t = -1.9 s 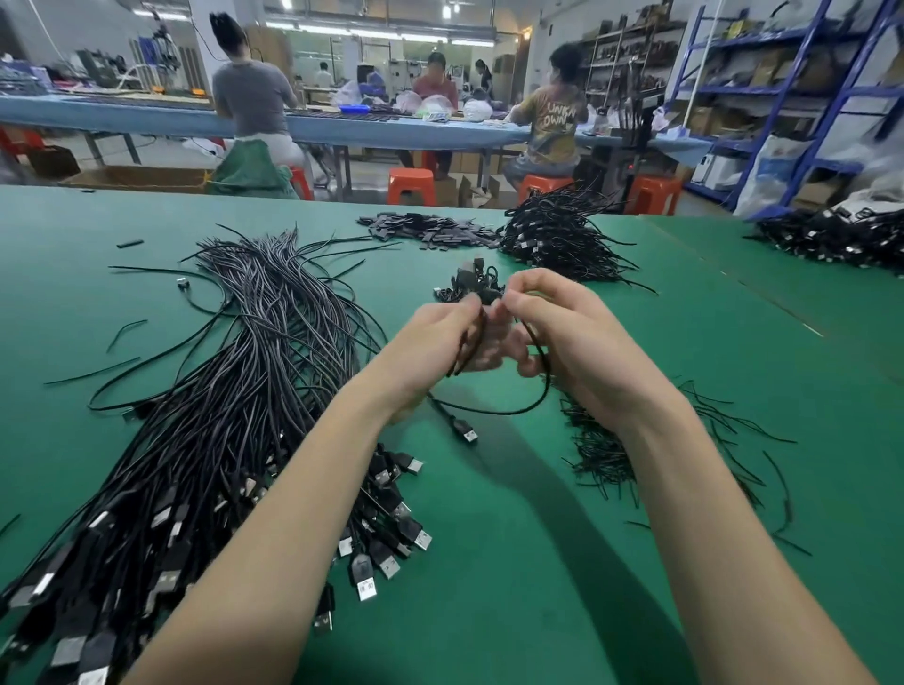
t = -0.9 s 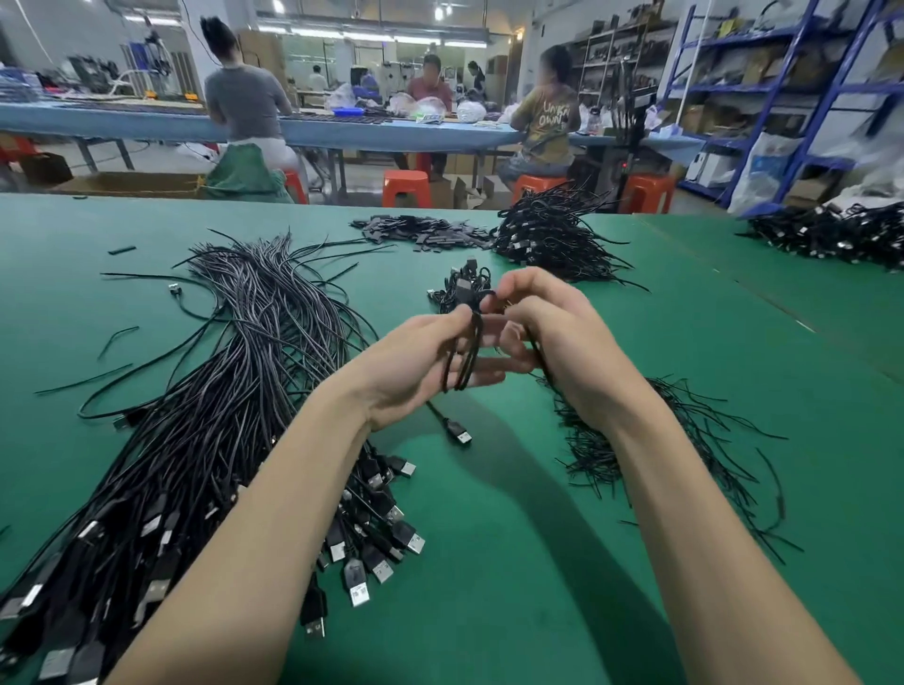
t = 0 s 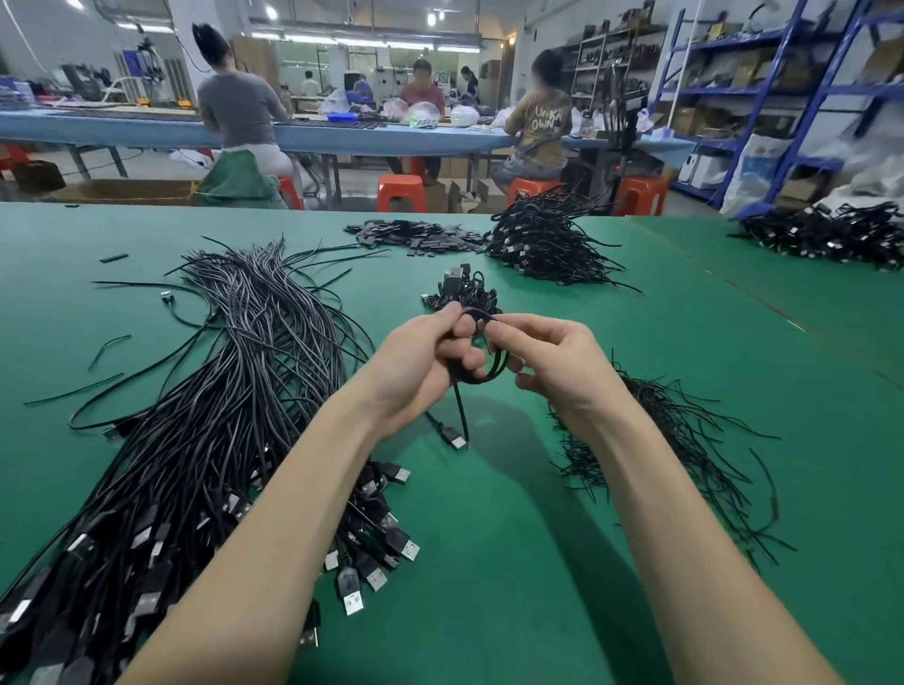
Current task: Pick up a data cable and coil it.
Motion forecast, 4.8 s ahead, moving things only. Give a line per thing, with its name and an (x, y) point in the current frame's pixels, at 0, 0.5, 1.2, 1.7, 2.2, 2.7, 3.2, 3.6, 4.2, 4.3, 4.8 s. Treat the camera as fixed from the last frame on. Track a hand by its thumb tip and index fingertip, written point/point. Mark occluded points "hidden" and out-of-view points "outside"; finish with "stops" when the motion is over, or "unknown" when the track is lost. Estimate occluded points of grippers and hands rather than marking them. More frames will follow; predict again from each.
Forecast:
black USB cable: (476, 350) (470, 330) (503, 353) (464, 364) (468, 357) (460, 356) (462, 351) (452, 349) (515, 372) (508, 370) (458, 353)
black twist tie: hidden hidden hidden hidden (527, 343) (476, 344) (467, 352) (462, 346) (507, 355) (505, 353) (475, 345)
left hand: (456, 301)/(458, 330) (473, 329)/(484, 336) (484, 344)/(484, 355) (457, 361)/(455, 353) (461, 359)/(460, 357) (463, 349)/(464, 342) (453, 342)/(454, 350) (446, 325)/(448, 339) (508, 371)/(496, 380) (504, 371)/(498, 378) (470, 350)/(473, 344)
right hand: (487, 328)/(484, 331) (487, 323)/(479, 318) (511, 316)/(506, 343) (558, 404)/(547, 398) (545, 311)/(541, 307) (488, 348)/(481, 342) (478, 354)/(468, 350) (472, 341)/(467, 340) (518, 371)/(510, 370) (509, 355)/(507, 355) (483, 351)/(477, 346)

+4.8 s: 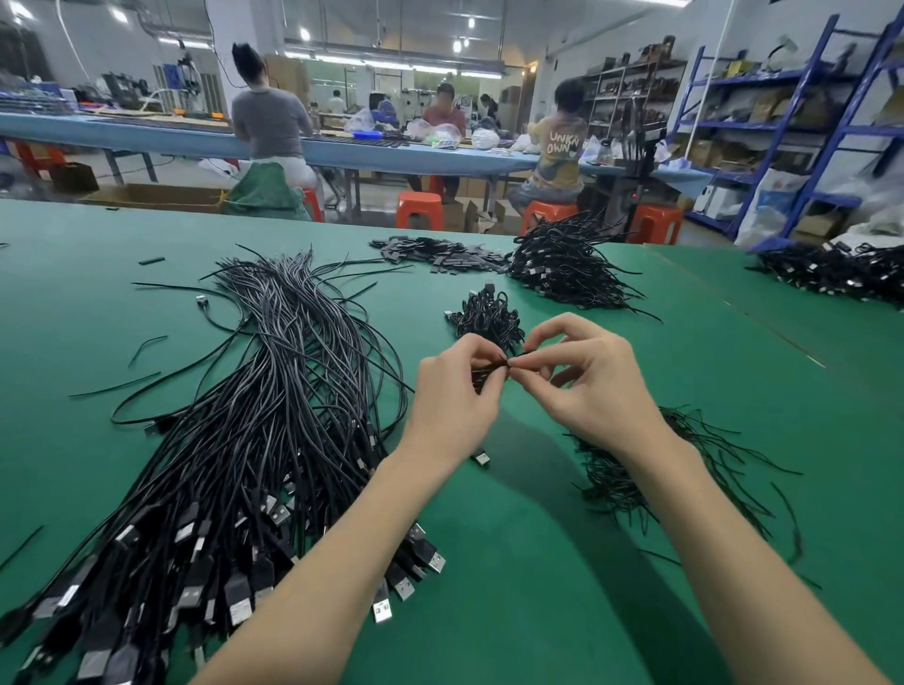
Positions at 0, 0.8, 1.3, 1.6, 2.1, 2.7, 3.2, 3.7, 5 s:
left hand: (500, 369)/(503, 363) (503, 375)/(504, 365) (505, 363)/(495, 349) (501, 367)/(492, 346) (497, 361)/(487, 346) (491, 355)/(482, 342) (484, 357)/(476, 344) (486, 356)/(480, 342) (488, 371)/(484, 360)
right hand: (513, 371)/(508, 366) (511, 368)/(507, 368) (507, 363)/(511, 369) (492, 375)/(497, 375) (508, 358)/(508, 370) (502, 363)/(499, 374) (500, 372)/(501, 362) (496, 365)/(500, 373) (501, 372)/(502, 370)

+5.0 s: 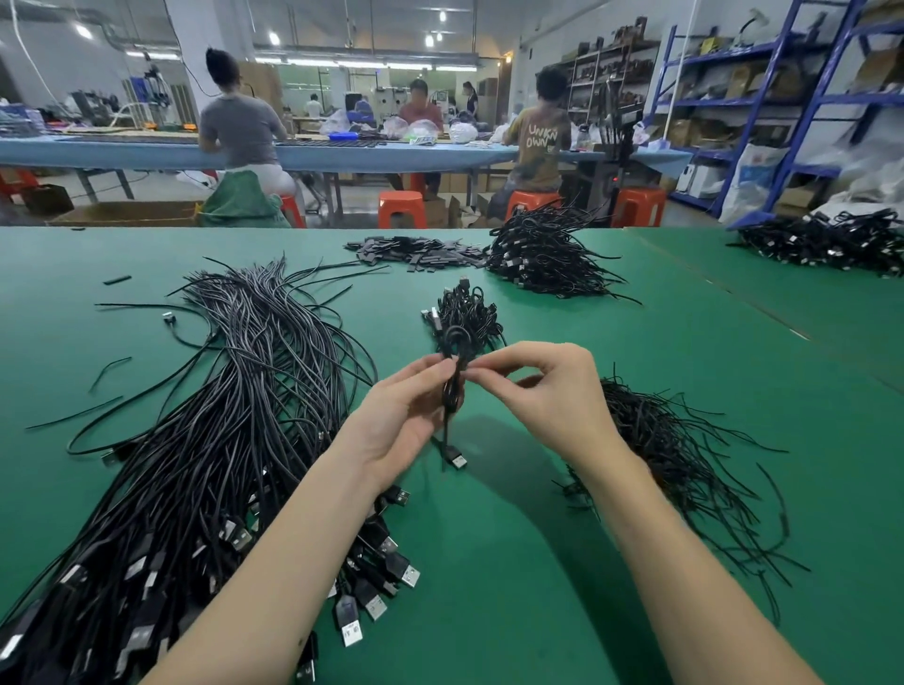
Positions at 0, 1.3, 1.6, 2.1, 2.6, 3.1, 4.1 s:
black USB cable: (455, 379) (461, 304) hidden hidden hidden hidden hidden
black USB cable: (441, 446) (441, 446) (441, 446) (457, 389) (449, 365) (458, 397) (480, 385)
left hand: (454, 371)/(452, 360) (474, 304)/(452, 282) (437, 379)/(456, 381) (457, 391)/(459, 386) (409, 300)/(422, 303) (439, 303)/(450, 320) (494, 339)/(527, 367)
right hand: (469, 371)/(469, 369) (471, 378)/(455, 390) (477, 379)/(462, 387) (522, 374)/(505, 373) (455, 426)/(426, 431) (441, 442)/(427, 460) (518, 310)/(520, 301)

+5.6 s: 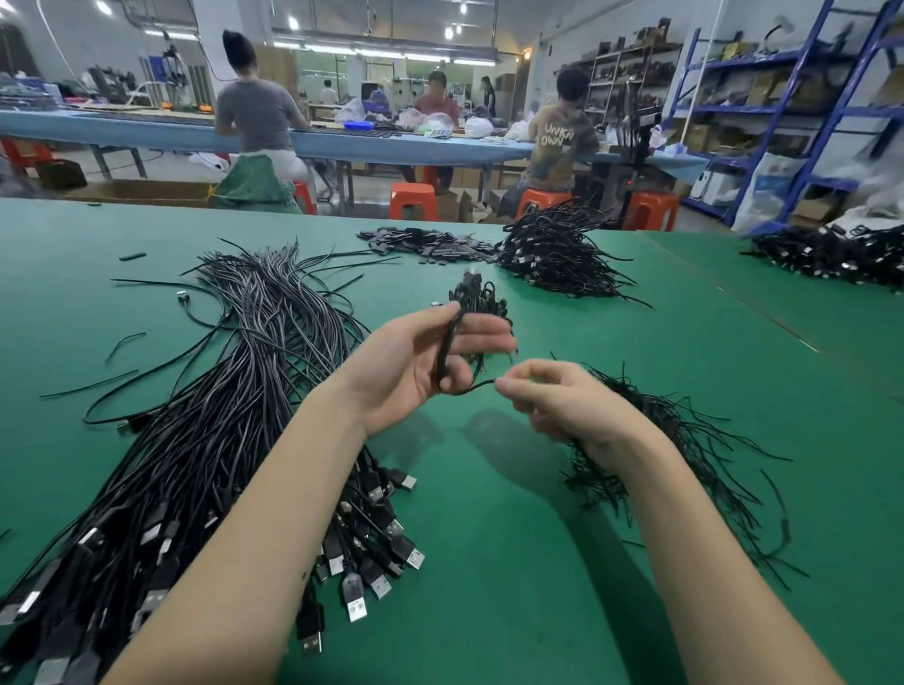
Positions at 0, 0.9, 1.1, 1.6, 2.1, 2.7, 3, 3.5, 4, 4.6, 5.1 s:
black USB cable: (448, 353) (488, 361) (491, 370) (498, 342) (519, 365) (450, 400) (460, 400) (470, 412) (461, 398) (499, 413) (478, 415)
black twist tie: hidden hidden hidden hidden hidden hidden (512, 360) (477, 390) (475, 386) (514, 404) (492, 410)
left hand: (459, 307)/(509, 332) (459, 309)/(458, 330) (472, 321)/(483, 341) (498, 356)/(504, 364) (506, 359)/(503, 362) (439, 401)/(438, 390) (447, 403)/(446, 403) (466, 404)/(462, 404) (450, 377)/(452, 392) (506, 396)/(492, 410) (488, 400)/(466, 404)
right hand: (495, 382)/(509, 394) (503, 342)/(488, 340) (502, 350)/(495, 343) (504, 350)/(501, 336) (512, 338)/(526, 366) (554, 477)/(557, 472) (522, 348)/(524, 353) (486, 376)/(485, 379) (487, 381)/(485, 382) (514, 398)/(501, 395) (476, 388)/(478, 395)

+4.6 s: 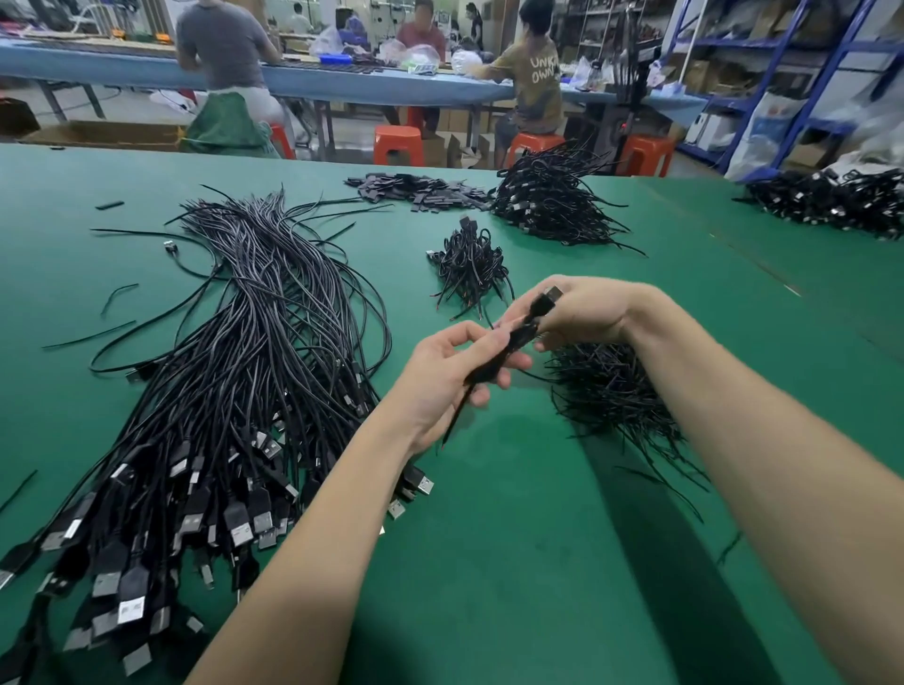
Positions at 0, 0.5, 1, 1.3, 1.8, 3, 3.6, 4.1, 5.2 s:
black USB cable: (501, 353) (482, 356) (473, 351) (472, 354) (479, 352) (466, 344) (458, 350) (462, 354) (467, 338)
black twist tie: (514, 346) (493, 352) (490, 341) (489, 339) (489, 337) (483, 331) (479, 343) (474, 352) (482, 338)
left hand: (508, 337)/(495, 351) (489, 343)/(468, 347) (488, 358)/(486, 348) (484, 353)/(493, 344) (484, 324)/(484, 331) (484, 325)/(472, 317) (470, 334)/(469, 343) (471, 340)/(470, 345) (473, 330)/(463, 324)
right hand: (514, 341)/(502, 338) (478, 331)/(481, 338) (499, 357)/(494, 352) (487, 345)/(494, 347) (497, 337)/(501, 338) (484, 326)/(483, 337) (478, 357)/(483, 320) (481, 353)/(484, 352) (480, 350)/(481, 348)

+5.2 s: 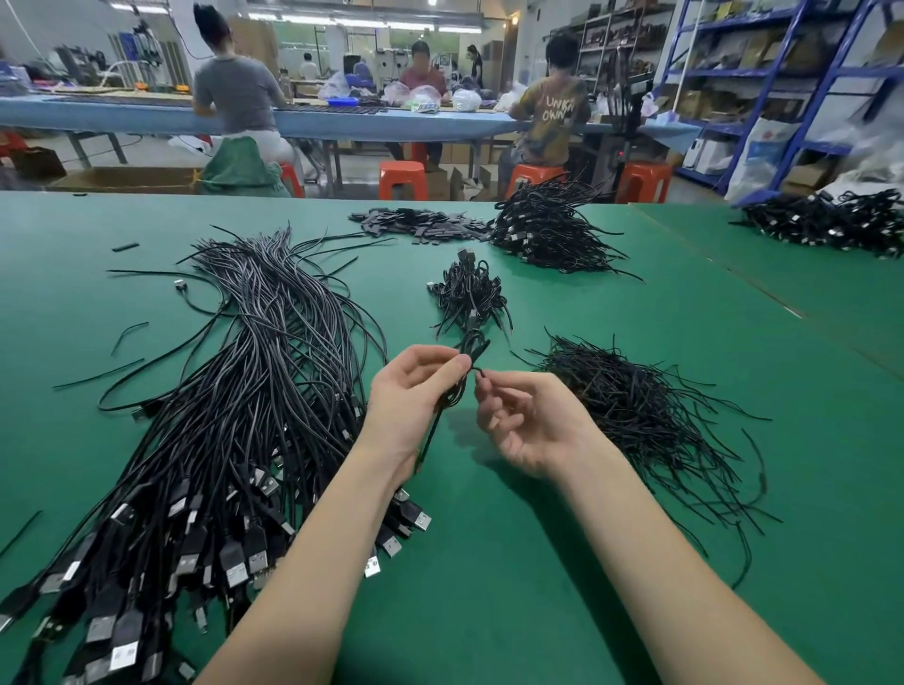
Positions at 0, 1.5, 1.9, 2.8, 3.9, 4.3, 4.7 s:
black USB cable: hidden hidden hidden (433, 434) (492, 394) (521, 424) (574, 449)
left hand: (468, 362)/(458, 356) (453, 317)/(459, 317) (420, 327)/(432, 357) (432, 346)/(439, 373) (484, 315)/(494, 338) (429, 320)/(425, 324) (424, 320)/(418, 334)
right hand: (475, 382)/(475, 380) (482, 396)/(477, 409) (364, 473)/(378, 414) (434, 438)/(440, 435) (519, 425)/(480, 411) (505, 410)/(485, 421) (557, 443)/(514, 445)

